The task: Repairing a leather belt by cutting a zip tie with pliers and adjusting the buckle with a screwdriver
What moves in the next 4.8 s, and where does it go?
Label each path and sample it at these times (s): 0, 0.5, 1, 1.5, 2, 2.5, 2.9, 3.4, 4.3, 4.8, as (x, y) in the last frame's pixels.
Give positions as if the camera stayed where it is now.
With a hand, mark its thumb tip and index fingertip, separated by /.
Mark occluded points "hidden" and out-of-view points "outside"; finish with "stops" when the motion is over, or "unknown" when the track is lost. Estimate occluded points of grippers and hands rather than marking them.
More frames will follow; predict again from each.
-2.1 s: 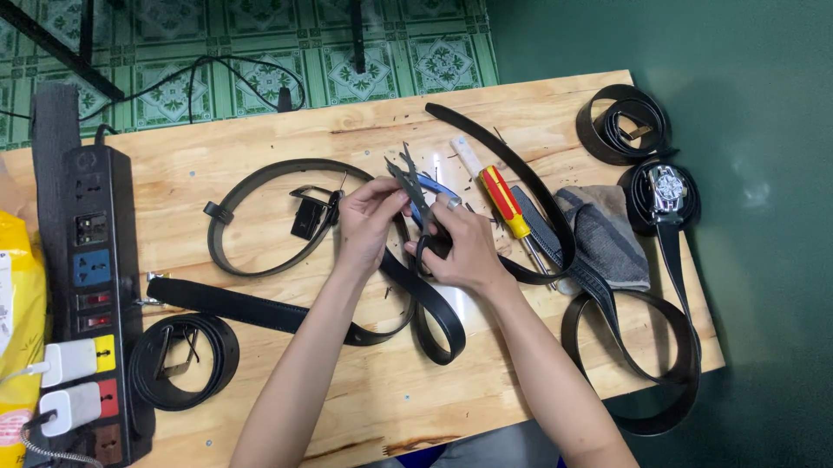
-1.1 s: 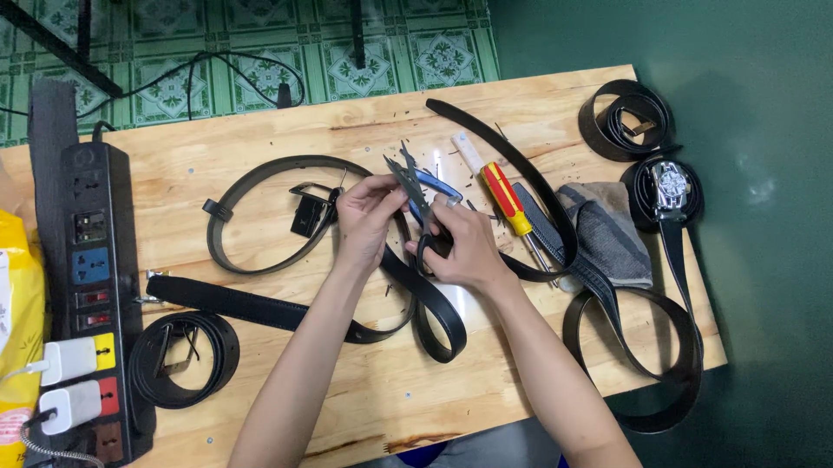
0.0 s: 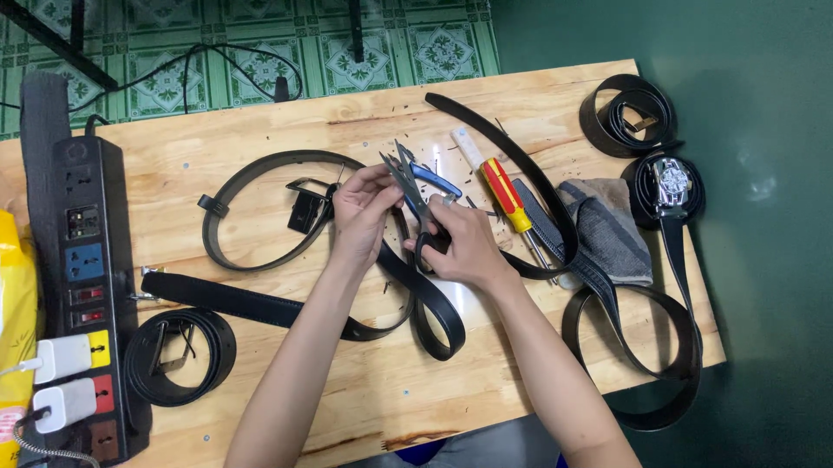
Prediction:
left hand: (403, 187)/(393, 166) (400, 187)/(374, 173) (401, 182)/(392, 167) (410, 190)/(404, 179) (409, 189)/(405, 179) (407, 186)/(403, 174) (406, 185)/(402, 174) (412, 191)/(410, 180) (409, 188)/(406, 176) (407, 187)/(399, 167)

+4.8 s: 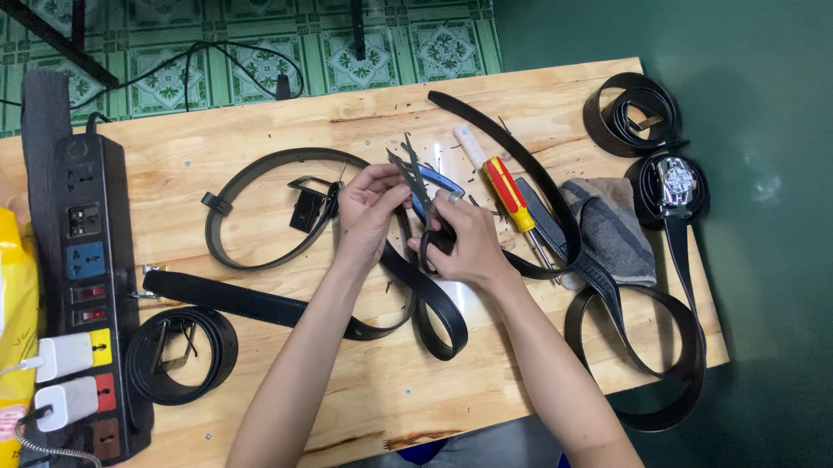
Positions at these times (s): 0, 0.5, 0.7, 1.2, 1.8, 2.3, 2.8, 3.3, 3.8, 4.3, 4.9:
left hand: (410, 185)/(402, 166) (405, 186)/(391, 169) (406, 187)/(389, 168) (407, 181)/(396, 167) (403, 182)/(377, 169) (403, 182)/(370, 168) stops

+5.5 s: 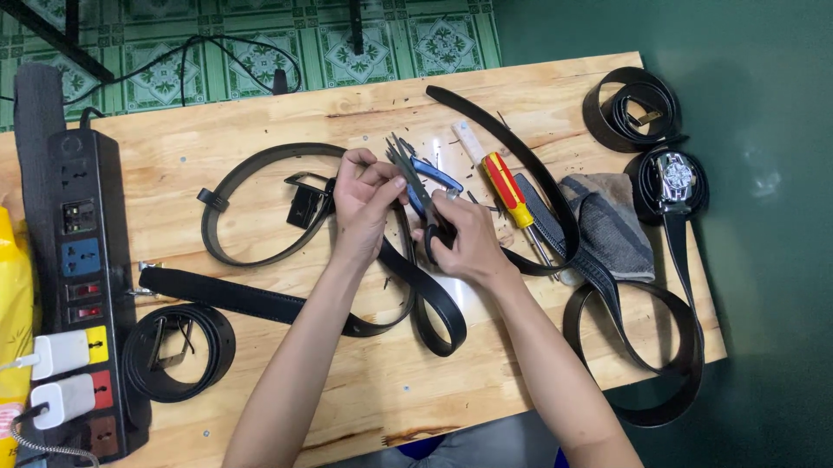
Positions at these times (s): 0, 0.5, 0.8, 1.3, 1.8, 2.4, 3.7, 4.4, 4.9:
left hand: (403, 180)/(372, 160) (403, 182)/(373, 160) (402, 181)/(370, 161) (403, 182)/(369, 162) (403, 182)/(368, 160) (403, 181)/(368, 160) (399, 175)/(376, 154) (384, 170)/(368, 153) (382, 170)/(371, 148)
right hand: (414, 236)/(438, 232) (406, 246)/(438, 231) (413, 238)/(439, 231) (405, 243)/(440, 230) (412, 239)/(439, 231) (407, 242)/(440, 231) (421, 244)/(440, 228) (427, 241)/(443, 229) (430, 240)/(442, 229)

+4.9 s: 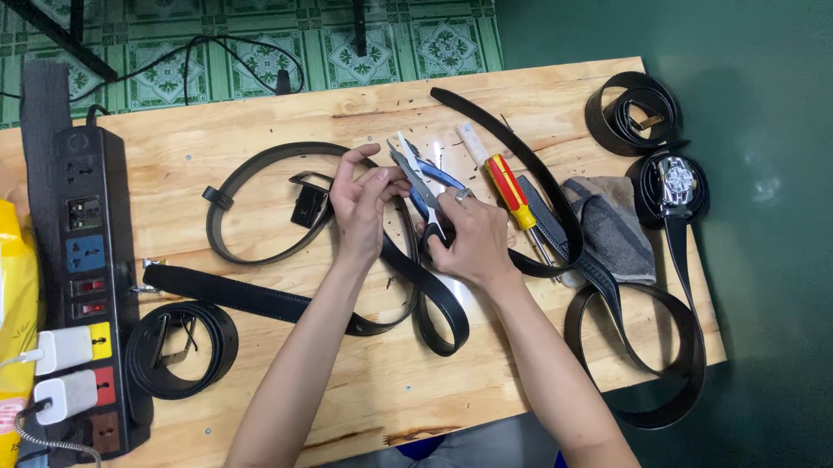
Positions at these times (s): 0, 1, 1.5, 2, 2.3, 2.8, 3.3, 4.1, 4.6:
black-handled scissors: (424, 192) (423, 195) (418, 195) (414, 193) (414, 195) (448, 179) (473, 167) (496, 184) (510, 197)
left hand: (386, 170)/(375, 149) (427, 191)/(393, 155) (421, 187)/(388, 160) (408, 176)/(394, 167) (399, 174)/(387, 165) (375, 164)/(388, 158) (370, 176)/(369, 156) (397, 190)/(412, 185) (439, 231)/(444, 223)
right hand: (433, 239)/(445, 229) (433, 237)/(444, 218) (432, 233)/(427, 189) (431, 229)/(426, 190) (430, 229)/(426, 195) (440, 215)/(450, 191) (448, 195)/(460, 185) (464, 192)/(475, 181) (482, 192)/(495, 188)

